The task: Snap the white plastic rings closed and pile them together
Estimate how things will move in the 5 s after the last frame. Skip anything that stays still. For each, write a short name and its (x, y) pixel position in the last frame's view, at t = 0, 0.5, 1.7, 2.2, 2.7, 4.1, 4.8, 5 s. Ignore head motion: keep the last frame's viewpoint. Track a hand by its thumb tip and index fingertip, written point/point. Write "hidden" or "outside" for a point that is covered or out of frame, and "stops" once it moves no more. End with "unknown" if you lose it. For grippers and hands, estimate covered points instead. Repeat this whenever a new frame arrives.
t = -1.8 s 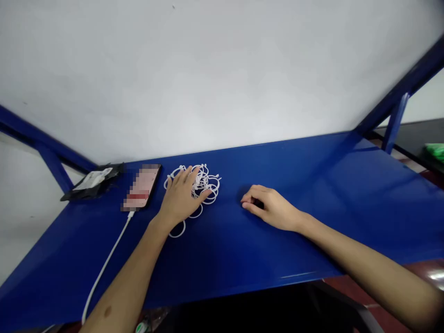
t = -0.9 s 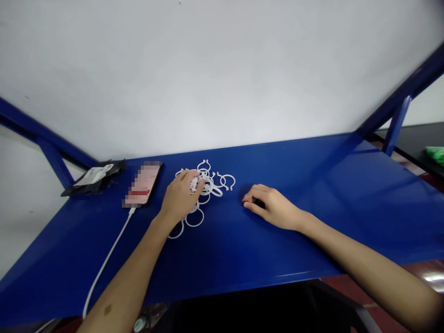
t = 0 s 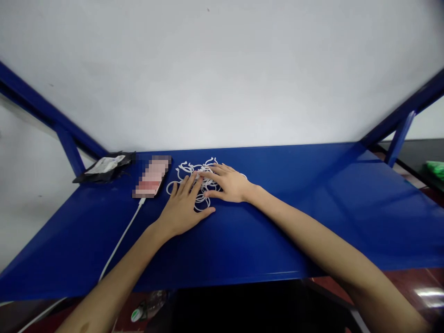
white plastic ring: hidden hidden (238, 179) (242, 179) (242, 182) (249, 208) (272, 182) (273, 180)
white plastic ring: hidden hidden hidden hidden hidden (232, 189) (230, 191) (241, 193)
left hand: (213, 207)/(204, 175) (211, 195)/(204, 185) (205, 189)/(204, 182) (241, 194)/(239, 192) (231, 188)/(231, 192) (239, 196)/(236, 201) (232, 196)/(231, 196) (238, 197)/(238, 199)
right hand: (204, 197)/(199, 173) (208, 190)/(207, 176) (235, 178)/(224, 163) (262, 175)/(259, 170) (246, 187)/(245, 185) (245, 199)/(245, 205) (267, 173)/(269, 178) (267, 171)/(266, 170)

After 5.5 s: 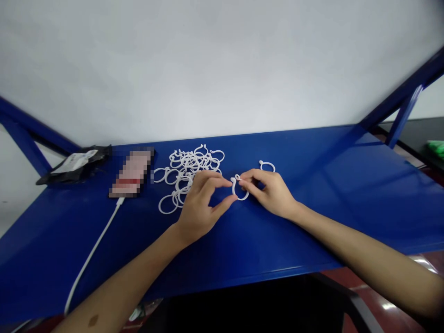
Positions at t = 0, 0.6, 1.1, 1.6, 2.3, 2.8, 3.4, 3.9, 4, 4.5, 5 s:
white plastic ring: (241, 190) (242, 210) (268, 165) (267, 164) (267, 164) (267, 164) hidden hidden hidden hidden hidden
white plastic ring: hidden hidden hidden (231, 182) (241, 191) (243, 212) (268, 158) (271, 155) stops
white plastic ring: hidden hidden hidden hidden hidden hidden hidden (229, 176) (231, 179) (241, 187) (242, 187)
left hand: (235, 193)/(231, 187) (234, 192)/(226, 201) (216, 184)/(214, 181) (229, 190)/(229, 191) (234, 195)/(233, 183) (238, 199)/(227, 198) (213, 176)/(213, 171) (227, 185)/(227, 185) (229, 188)/(229, 189) (226, 186)/(228, 176) (218, 178)/(218, 177)
right hand: (241, 183)/(239, 183) (239, 203)/(234, 207) (265, 158)/(261, 158) (265, 155)/(262, 155) (242, 184)/(239, 182) (239, 203)/(235, 208) (268, 152)/(262, 151) (238, 177)/(236, 170) (236, 180)/(234, 173) (244, 180)/(237, 179) (242, 178)/(238, 180)

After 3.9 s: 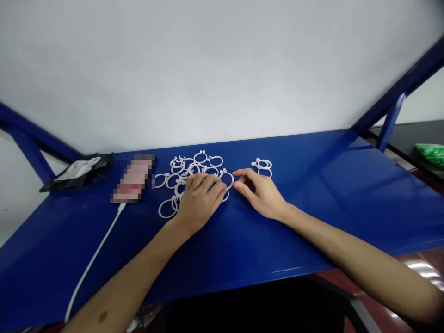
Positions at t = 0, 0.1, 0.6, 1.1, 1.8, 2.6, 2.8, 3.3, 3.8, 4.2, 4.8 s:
white plastic ring: (226, 180) (229, 183) (238, 191) (239, 191) (240, 189) (238, 207) (248, 177) (256, 171) (263, 165) stops
white plastic ring: hidden hidden (227, 192) (228, 192) (228, 192) (228, 192) (229, 192) (231, 187) (232, 192) (234, 204) (237, 213)
left hand: (225, 189)/(225, 189) (227, 192)/(227, 193) (224, 190)/(225, 181) (216, 183)/(216, 182) (202, 181)/(215, 172) (231, 194)/(224, 196) (233, 200)/(229, 191) (229, 194)/(229, 195) (229, 192)/(226, 183) (232, 202)/(230, 193) (230, 198)/(225, 204)
right hand: (235, 182)/(233, 175) (233, 185)/(231, 178) (241, 184)/(235, 183) (239, 182)/(235, 184) (240, 180)/(239, 181) (235, 199)/(230, 203) (249, 170)/(242, 170) (252, 166)/(248, 163) (237, 187)/(236, 184) (234, 194)/(232, 194) (234, 205)/(229, 209)

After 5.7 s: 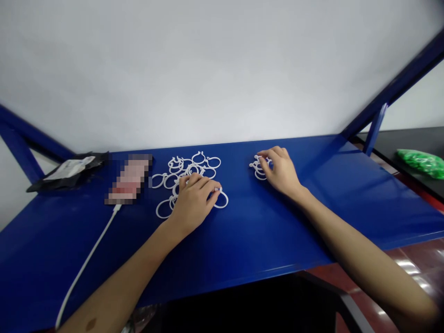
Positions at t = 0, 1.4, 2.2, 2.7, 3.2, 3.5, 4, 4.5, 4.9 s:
white plastic ring: (220, 199) (263, 162) (273, 166) stops
white plastic ring: hidden hidden (229, 186) (237, 199) (233, 194) (232, 201) (233, 218) (250, 173) (262, 163)
left hand: (218, 189)/(219, 190) (211, 185)/(210, 175) (225, 193)/(227, 195) (225, 193)/(228, 181) (230, 198)/(223, 195) (227, 195)/(221, 197) (235, 206)/(221, 206) (208, 176)/(205, 173) (203, 182)/(202, 174)
right hand: (261, 158)/(257, 156) (261, 157)/(256, 158) (235, 186)/(232, 181) (234, 189)/(232, 191) (241, 182)/(232, 179) (236, 194)/(232, 193) (233, 209)/(228, 211) (251, 167)/(246, 167) (263, 159)/(259, 155)

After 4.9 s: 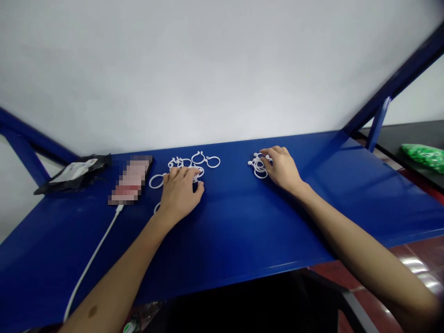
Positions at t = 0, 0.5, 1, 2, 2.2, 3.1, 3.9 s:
white plastic ring: hidden hidden (209, 188) (231, 197) (230, 203) (259, 162) (247, 171)
left hand: (203, 182)/(202, 174) (194, 178)/(201, 179) (211, 180)/(214, 180) (224, 196)/(223, 183) (223, 192)/(220, 186) (196, 179)/(194, 176) (220, 192)/(223, 191)
right hand: (262, 157)/(259, 153) (247, 170)/(243, 164) (231, 192)/(226, 181) (233, 190)/(228, 188) (230, 197)/(229, 199) (259, 155)/(257, 155) (234, 188)/(224, 177)

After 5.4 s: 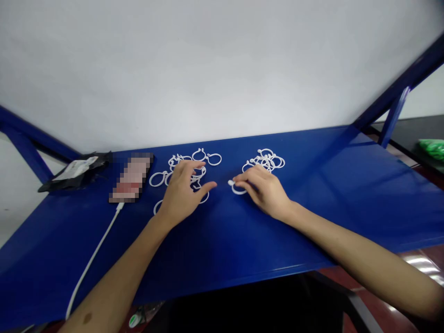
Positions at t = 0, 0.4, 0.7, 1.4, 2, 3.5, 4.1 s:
white plastic ring: (239, 187) (265, 163) (267, 166) (273, 176) stops
white plastic ring: hidden hidden (200, 170) (230, 194) (229, 207) hidden hidden
left hand: (213, 180)/(206, 166) (197, 175)/(196, 177) (202, 173)/(203, 176) (224, 187)/(225, 188) (226, 193)/(222, 196) (228, 192)/(223, 187) (230, 193)/(224, 195)
right hand: (240, 182)/(235, 185) (258, 156)/(254, 154) (249, 165)/(245, 161) (236, 187)/(232, 183) (233, 201)/(230, 204) (233, 193)/(231, 193) (233, 198)/(232, 201)

